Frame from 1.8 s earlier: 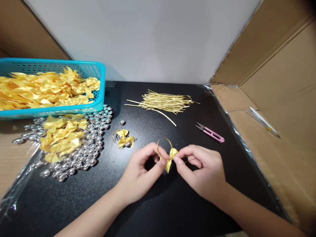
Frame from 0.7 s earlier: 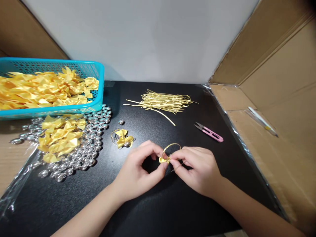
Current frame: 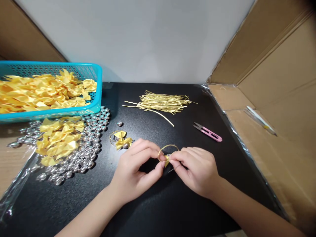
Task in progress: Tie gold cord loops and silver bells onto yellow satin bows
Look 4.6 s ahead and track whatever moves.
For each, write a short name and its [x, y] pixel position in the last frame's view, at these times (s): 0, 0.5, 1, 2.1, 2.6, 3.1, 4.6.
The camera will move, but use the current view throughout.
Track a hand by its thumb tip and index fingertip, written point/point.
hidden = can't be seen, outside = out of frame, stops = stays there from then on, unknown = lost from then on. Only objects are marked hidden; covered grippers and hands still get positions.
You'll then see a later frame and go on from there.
yellow satin bow with gold loop and bell: [166, 159] [167, 158] [167, 157] [167, 153] [160, 145] [155, 139] [168, 152]
needle with gold thread: [172, 170] [172, 169] [172, 169] [170, 167] [194, 167] hidden hidden
left hand: [162, 160]/[165, 164] [165, 162]/[167, 164] [164, 161]/[166, 163] [159, 158]/[161, 163] [156, 150]/[156, 152] [151, 145]/[151, 147] [160, 158]/[164, 163]
right hand: [172, 159]/[171, 163] [172, 158]/[171, 163] [172, 159]/[170, 162] [174, 166]/[170, 169] [266, 138]/[269, 151] unknown

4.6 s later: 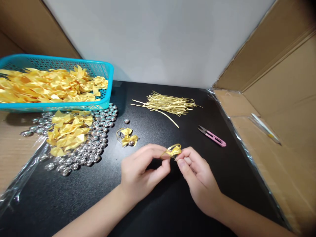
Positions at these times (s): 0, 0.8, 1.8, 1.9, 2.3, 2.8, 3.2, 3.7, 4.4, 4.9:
yellow satin bow with gold loop and bell: [174, 151] [178, 157] [179, 156] [179, 155] [179, 155] [176, 153] [176, 154] [176, 154] [174, 152] [175, 156]
left hand: [166, 157]/[171, 161] [171, 161]/[173, 166] [172, 161]/[174, 164] [172, 161]/[174, 165] [172, 160]/[174, 164] [170, 159]/[172, 163] [171, 158]/[170, 163] [170, 159]/[170, 163] [166, 160]/[167, 164] [172, 169]/[173, 171]
right hand: [178, 159]/[176, 167] [175, 159]/[178, 152] [175, 159]/[175, 158] [174, 159]/[175, 158] [173, 159]/[176, 158] [191, 156]/[190, 155] [188, 159]/[192, 162] [188, 161]/[192, 166] [179, 169]/[179, 171] [180, 165]/[184, 174]

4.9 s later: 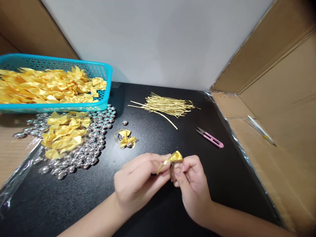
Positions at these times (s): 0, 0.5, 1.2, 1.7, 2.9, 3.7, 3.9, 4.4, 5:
yellow satin bow with gold loop and bell: [174, 158] [177, 162] [174, 154] [178, 165] [183, 179] [184, 182] [186, 194] [190, 213] [188, 191]
needle with gold thread: hidden hidden hidden [173, 164] [189, 149] [195, 148] [196, 154] [200, 160] [198, 153]
left hand: [171, 171]/[172, 172] [172, 171]/[171, 177] [165, 159]/[165, 164] [175, 168]/[169, 170] [180, 180]/[173, 183] [182, 183]/[173, 183] [183, 193]/[172, 191] [185, 211]/[175, 208] [182, 192]/[176, 193]
right hand: [178, 167]/[183, 175] [179, 169]/[185, 178] [173, 165]/[184, 165] [176, 153]/[171, 160] [202, 123]/[205, 127] [215, 120]/[216, 126] [218, 120]/[219, 125] [223, 120]/[225, 124] [223, 122]/[227, 125]

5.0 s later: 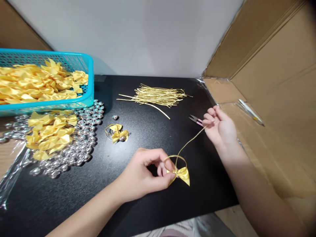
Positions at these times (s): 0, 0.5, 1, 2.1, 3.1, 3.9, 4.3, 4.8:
yellow satin bow with gold loop and bell: [181, 174] [181, 168] [179, 169] [179, 168] [176, 155] [173, 155] [172, 161] [174, 157]
needle with gold thread: [191, 140] [196, 141] [200, 144] [201, 145] [175, 147] [175, 146] [175, 147] [183, 147]
left hand: [175, 176]/[170, 178] [172, 170]/[173, 175] [174, 172]/[166, 177] [171, 169]/[166, 182] [168, 160]/[168, 164] [165, 159]/[166, 163] [171, 164]/[173, 162] [167, 157]/[173, 158]
right hand: [214, 107]/[217, 110] [226, 101]/[231, 108] [230, 102]/[236, 109] [232, 102]/[236, 108] [177, 148]/[176, 146] [176, 174]/[179, 174] [174, 173]/[179, 172] [199, 132]/[202, 133]

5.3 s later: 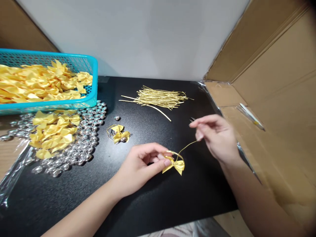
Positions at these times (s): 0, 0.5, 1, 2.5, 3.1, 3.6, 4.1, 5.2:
yellow satin bow with gold loop and bell: [175, 165] [175, 163] [173, 163] [171, 157] [170, 160] [169, 161] [171, 163] [169, 161]
needle with gold thread: [189, 144] [174, 151] [175, 154] hidden [185, 157] hidden hidden hidden
left hand: [172, 162]/[172, 161] [171, 160]/[169, 159] [172, 159]/[169, 157] [169, 151]/[169, 151] [171, 153]/[166, 154] [171, 152]/[166, 156] [174, 157]/[169, 158] [169, 156]/[169, 155]
right hand: [202, 123]/[204, 124] [182, 151]/[179, 158] [183, 148]/[179, 154] [184, 142]/[182, 147] [174, 156]/[171, 158] [172, 156]/[171, 163] [173, 155]/[176, 163] [176, 153]/[174, 161]

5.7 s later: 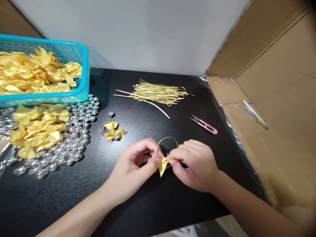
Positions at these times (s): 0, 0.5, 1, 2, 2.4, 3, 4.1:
yellow satin bow with gold loop and bell: [164, 163] [162, 151] [160, 159] [164, 156] stops
needle with gold thread: [169, 167] [186, 144] [175, 138] [171, 139] stops
left hand: [163, 157]/[161, 162] [159, 153]/[154, 151] [160, 149]/[153, 148] [169, 163]/[159, 148] [168, 164]/[158, 149] [169, 163]/[158, 149] [166, 156]/[166, 150]
right hand: [173, 155]/[171, 163] [197, 125]/[192, 134] [177, 138]/[175, 132] [170, 155]/[172, 163] [172, 159]/[169, 162] [171, 159]/[171, 165] [171, 157]/[172, 167]

